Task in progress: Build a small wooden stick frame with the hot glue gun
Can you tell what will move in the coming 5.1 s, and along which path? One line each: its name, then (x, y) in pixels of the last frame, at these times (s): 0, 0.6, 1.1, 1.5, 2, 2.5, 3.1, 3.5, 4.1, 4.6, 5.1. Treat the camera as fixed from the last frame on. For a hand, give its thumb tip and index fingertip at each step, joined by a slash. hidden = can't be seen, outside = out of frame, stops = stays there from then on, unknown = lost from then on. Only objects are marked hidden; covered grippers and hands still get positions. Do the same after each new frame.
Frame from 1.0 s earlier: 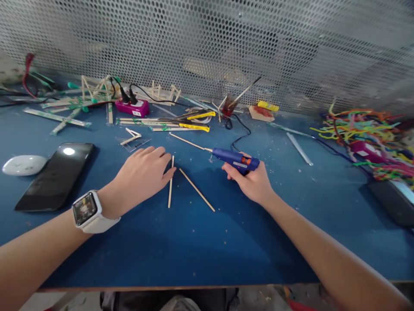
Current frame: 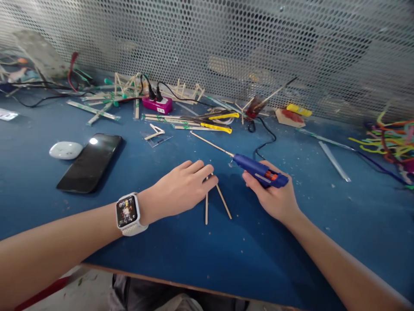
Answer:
blue hot glue gun: (261, 173) (261, 172) (263, 171) (260, 171) (258, 170) (258, 170) (256, 171) (255, 174) (245, 175) (242, 172) (242, 171)
thin wooden stick: (207, 200) (208, 195) (207, 199) (209, 178) (209, 180) (208, 193) (206, 202) (206, 202) (207, 179) stops
left hand: (205, 186)/(209, 182) (216, 211)/(227, 189) (218, 216)/(224, 193) (221, 225)/(223, 199) (223, 231)/(225, 201) (209, 222)/(220, 208) (208, 220)/(224, 209) (212, 224)/(220, 211) (213, 222)/(223, 208) (211, 224)/(226, 217) (210, 224)/(226, 215)
right hand: (242, 173)/(249, 178) (241, 171)/(248, 178) (244, 172)/(250, 176) (243, 173)/(250, 179) (241, 174)/(248, 180) (241, 174)/(246, 179) (242, 176)/(245, 178) (240, 178)/(248, 183) (232, 176)/(241, 186) (227, 177)/(240, 186) (227, 175)/(243, 186)

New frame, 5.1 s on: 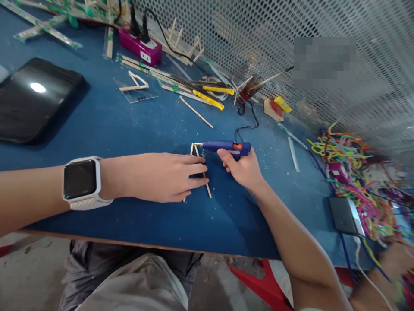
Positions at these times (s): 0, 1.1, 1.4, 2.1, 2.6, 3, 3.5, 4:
blue hot glue gun: (228, 148) (236, 145) (238, 144) (231, 146) stops
right hand: (214, 148)/(224, 163) (226, 147)/(221, 154) (232, 145)/(226, 159) (226, 147)/(229, 163) stops

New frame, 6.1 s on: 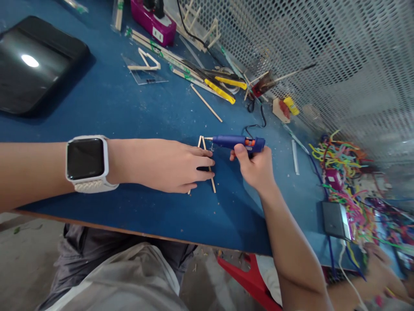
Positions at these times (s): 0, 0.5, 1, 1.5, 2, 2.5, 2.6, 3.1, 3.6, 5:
blue hot glue gun: (239, 143) (247, 141) (241, 145) (240, 147) (238, 148) (238, 149) (237, 147) (257, 139) (296, 125) (272, 136)
right hand: (235, 143)/(232, 160) (246, 139)/(236, 151) (235, 145)/(238, 151) (234, 147)/(238, 154) (229, 148)/(239, 158) (229, 147)/(239, 159) (229, 147)/(239, 159) (260, 135)/(244, 150) (311, 124)/(275, 135) (229, 150)/(229, 160)

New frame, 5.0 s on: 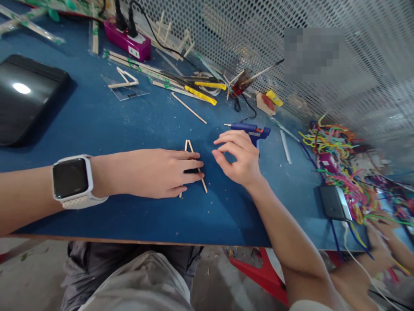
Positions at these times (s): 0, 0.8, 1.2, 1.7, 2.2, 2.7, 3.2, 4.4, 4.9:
thin wooden stick: (186, 148) (185, 168) stops
thin wooden stick: (198, 167) (198, 168) (197, 169) (204, 166) (193, 143) (193, 142) (205, 164) (202, 167) (201, 167)
left hand: (183, 188)/(202, 183) (177, 173)/(188, 169) (177, 170)/(192, 162) (177, 173)/(191, 163) (178, 173)/(191, 163) (178, 175)/(190, 163) stops
right hand: (215, 150)/(217, 159) (190, 146)/(192, 149) (191, 147)/(193, 150) (194, 147)/(194, 151) (195, 145)/(197, 150) (196, 144)/(195, 149) (195, 144)/(193, 148) stops

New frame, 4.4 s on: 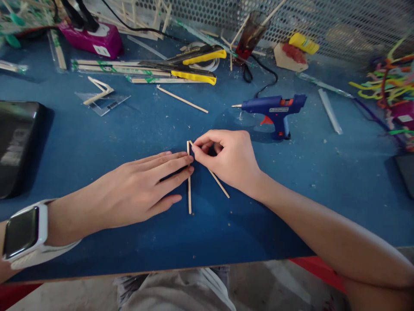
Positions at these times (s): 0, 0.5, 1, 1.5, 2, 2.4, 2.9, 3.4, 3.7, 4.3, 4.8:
right hand: (195, 147)/(193, 150) (194, 147)/(193, 151) (194, 148)/(192, 149) (195, 148)/(190, 142) (196, 148)/(186, 144) (196, 149)/(186, 140) (196, 149)/(186, 144) stops

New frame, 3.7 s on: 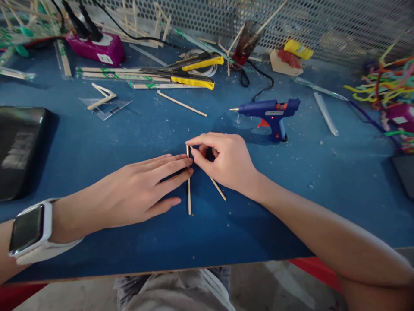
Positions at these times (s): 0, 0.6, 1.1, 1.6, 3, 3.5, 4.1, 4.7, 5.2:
thin wooden stick: (189, 180) (189, 181) (189, 181) (189, 180) (193, 182) (191, 181) (181, 203) (172, 230) (169, 230)
thin wooden stick: (209, 175) (209, 176) (209, 174) (208, 174) (210, 172) (205, 168) (200, 189) (198, 207) (193, 202)
left hand: (179, 197)/(194, 173) (179, 196)/(199, 173) (177, 193)/(191, 172) (169, 179)/(176, 170) (181, 133)/(182, 135) (192, 147)/(190, 141) (206, 160)/(190, 157) (198, 191)/(188, 194) (205, 200)/(192, 199)
right hand: (195, 150)/(185, 147) (191, 153)/(183, 146) (192, 153)/(184, 149) (187, 154)/(184, 148) (181, 174)/(185, 134) (191, 181)/(184, 136) (190, 233)/(175, 149) (193, 222)/(170, 193) unknown

